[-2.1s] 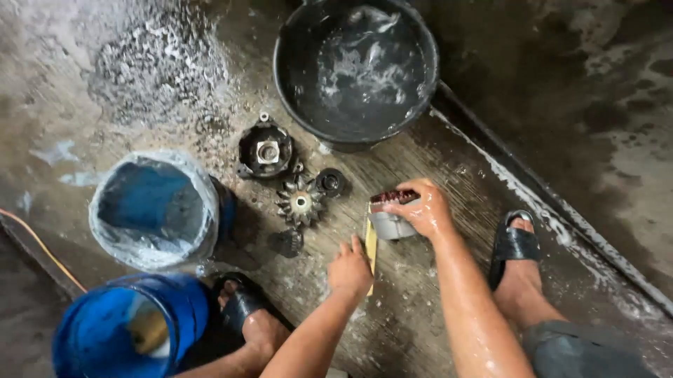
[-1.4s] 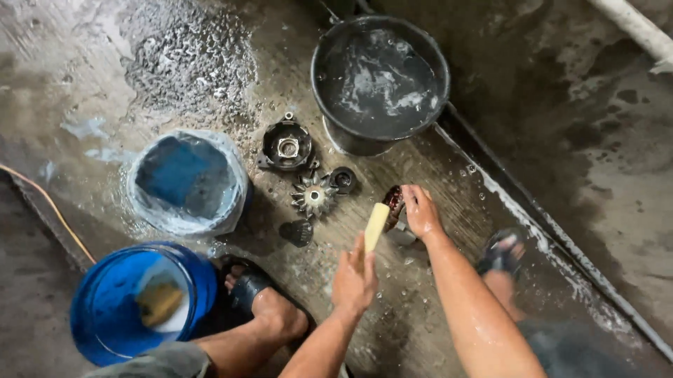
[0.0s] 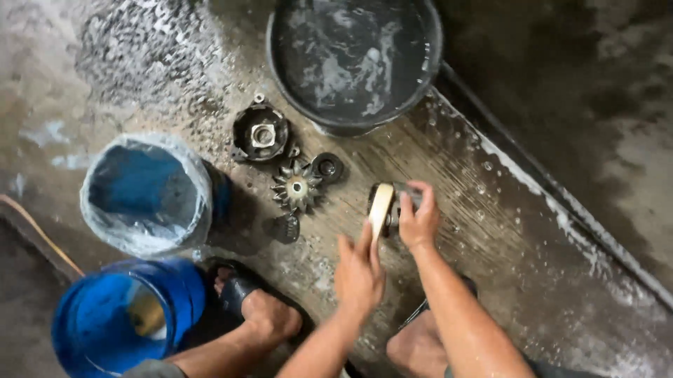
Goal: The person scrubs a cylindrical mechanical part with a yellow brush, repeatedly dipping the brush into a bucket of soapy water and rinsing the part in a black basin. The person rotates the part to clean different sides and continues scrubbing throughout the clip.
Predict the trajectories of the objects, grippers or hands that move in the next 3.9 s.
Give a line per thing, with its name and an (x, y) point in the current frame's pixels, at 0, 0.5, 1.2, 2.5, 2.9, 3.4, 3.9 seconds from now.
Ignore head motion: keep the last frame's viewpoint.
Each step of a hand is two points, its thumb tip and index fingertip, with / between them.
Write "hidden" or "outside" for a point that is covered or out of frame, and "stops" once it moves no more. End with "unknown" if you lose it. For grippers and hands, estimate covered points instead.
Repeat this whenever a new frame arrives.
yellow scrub brush: (375, 224) (371, 219) (373, 193) (368, 174) (380, 201) (370, 240) (366, 213)
cylindrical metal alternator body with copper windings: (395, 209) (396, 211) (396, 208) (396, 207) (409, 210) (387, 201) (385, 208)
left hand: (376, 243)/(370, 223) (367, 238)/(366, 219) (375, 200)/(370, 188) (398, 187)/(374, 177) (403, 223)/(383, 193) (372, 252)/(354, 229) (367, 223)/(358, 207)
right hand: (406, 195)/(411, 185) (414, 195)/(411, 185) (408, 194)/(402, 182) (403, 184)/(415, 187) (413, 198)/(429, 204) (400, 180)/(395, 176) (388, 184)/(385, 179)

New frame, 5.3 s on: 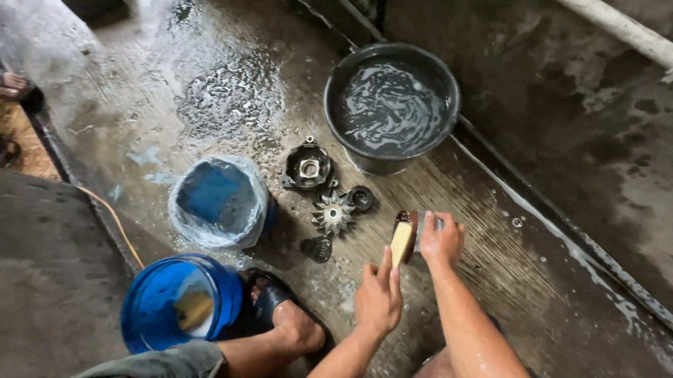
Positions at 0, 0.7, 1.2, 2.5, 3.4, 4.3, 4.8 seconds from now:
yellow scrub brush: (395, 255) (396, 256) (407, 248) (393, 239) (385, 229) (384, 247) (407, 284)
cylindrical metal alternator body with copper windings: (417, 235) (416, 232) (420, 236) (411, 238) (412, 241) (416, 253) (411, 259)
left hand: (397, 268)/(389, 248) (399, 272)/(390, 249) (406, 265)/(397, 239) (396, 249)/(386, 230) (389, 236)/(378, 222) (384, 250)/(377, 238) (409, 296)/(397, 274)
right hand: (432, 212)/(435, 217) (423, 213)/(430, 213) (429, 215)/(430, 215) (423, 219)/(421, 217) (418, 225)/(420, 221) (421, 233)/(429, 230) (425, 232)/(431, 248)

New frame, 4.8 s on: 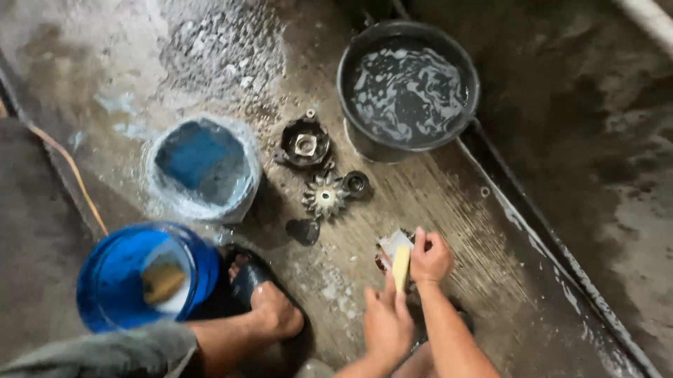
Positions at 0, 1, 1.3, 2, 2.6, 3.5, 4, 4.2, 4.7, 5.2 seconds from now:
yellow scrub brush: (400, 280) (387, 239) (382, 236) (369, 254) (375, 257) (361, 214) (218, 182) (222, 178) (230, 212) (371, 241)
cylindrical metal alternator body with copper windings: (401, 254) (412, 249) (414, 253) (410, 248) (410, 260) (418, 246) (415, 248) (417, 249) (415, 253) (414, 246)
left hand: (401, 293)/(390, 269) (390, 248)/(380, 233) (387, 244)/(375, 231) (368, 259)/(361, 248) (392, 259)/(376, 256) (376, 222)/(367, 211) (220, 184)/(210, 186) (222, 186)/(209, 184) (239, 200)/(240, 191) (366, 247)/(369, 242)
right hand: (420, 230)/(422, 246) (426, 226)/(435, 237) (433, 226)/(435, 236) (433, 210)/(433, 228) (429, 241)/(439, 253) (429, 263)/(448, 247) (430, 251)/(439, 234) (432, 260)/(441, 241) (435, 241)/(445, 235) (428, 233)/(428, 224)

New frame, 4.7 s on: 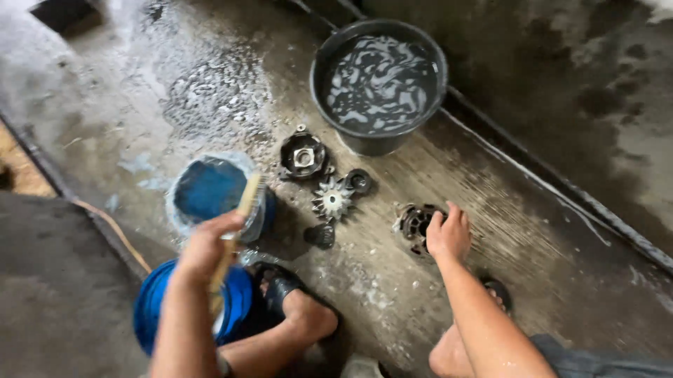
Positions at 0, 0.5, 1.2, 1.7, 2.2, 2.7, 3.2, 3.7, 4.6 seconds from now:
yellow scrub brush: (236, 231) (372, 228) (381, 207) (394, 196) (399, 189) (403, 193) (409, 208) (401, 232) (398, 232)
cylindrical metal alternator body with copper windings: (424, 230) (420, 224) (418, 217) (420, 215) (421, 214) (422, 216) stops
left hand: (240, 218)/(242, 211) (367, 234)/(371, 229) (386, 208)/(386, 200) (399, 197)/(400, 188) (404, 188)/(403, 185) (405, 191)/(403, 185) (406, 219)/(402, 205) (399, 243)/(395, 226) (395, 243)/(392, 228)
right hand: (439, 214)/(449, 205) (429, 208)/(429, 199) (426, 202)/(428, 195) (426, 200)/(429, 193) (427, 199)/(430, 194) stops

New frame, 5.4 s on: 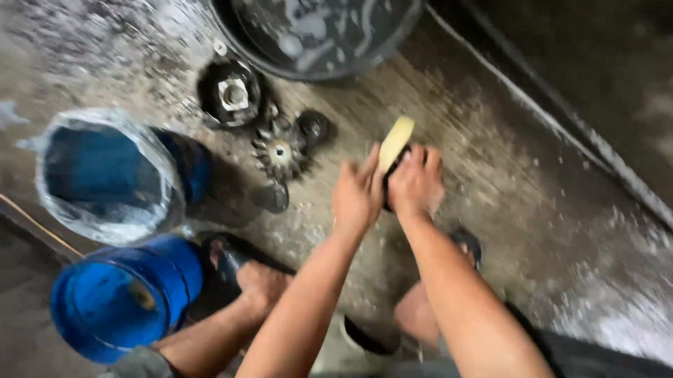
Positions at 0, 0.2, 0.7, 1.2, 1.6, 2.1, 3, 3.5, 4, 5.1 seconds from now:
yellow scrub brush: (384, 161) (366, 197) (374, 166) (119, 185) (146, 172) (125, 258) (177, 223) (356, 221) (360, 221) (371, 160)
cylindrical metal alternator body with copper windings: (404, 180) (399, 175) (402, 169) (392, 182) (380, 200) (392, 206) (399, 206) (398, 203) (403, 182) (405, 180)
left hand: (379, 171)/(376, 149) (362, 211)/(357, 190) (373, 173)/(361, 164) (119, 196)/(113, 184) (153, 180)/(146, 183) (108, 244)/(133, 251) (185, 232)/(167, 222) (359, 238)/(359, 225) (364, 236)/(364, 221) (371, 174)/(372, 156)
right hand: (407, 156)/(412, 150) (408, 151)/(414, 148) (409, 144)/(415, 139) (368, 182)/(381, 150) (353, 194)/(397, 169) (403, 179)/(417, 179) (413, 182)/(426, 181) (409, 178)/(422, 178) (419, 161)/(428, 157) (416, 158)/(425, 153)

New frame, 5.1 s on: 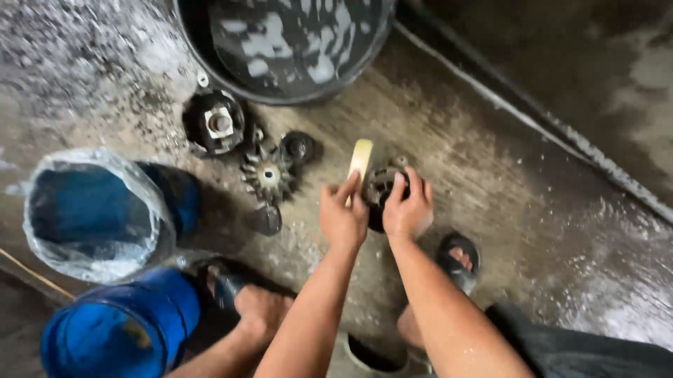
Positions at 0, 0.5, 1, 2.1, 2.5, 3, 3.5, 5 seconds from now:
yellow scrub brush: (355, 178) (361, 180) (368, 182) (322, 218) (329, 207) (324, 214) (319, 229) (356, 209)
cylindrical metal alternator body with copper windings: (390, 195) (394, 200) (401, 200) (370, 207) (363, 209) (360, 205) (359, 208) (380, 225)
left hand: (356, 192)/(356, 174) (363, 189)/(363, 175) (370, 200)/(371, 180) (316, 236)/(327, 216) (325, 221)/(333, 206) (320, 231)/(328, 214) (315, 242)/(321, 227) (352, 226)/(355, 209)
right hand: (399, 173)/(407, 167) (398, 179)/(410, 173) (407, 173)/(417, 171) (381, 188)/(373, 174) (383, 187)/(371, 172) (378, 183)/(364, 173) (374, 186)/(364, 177) (385, 199)/(391, 192)

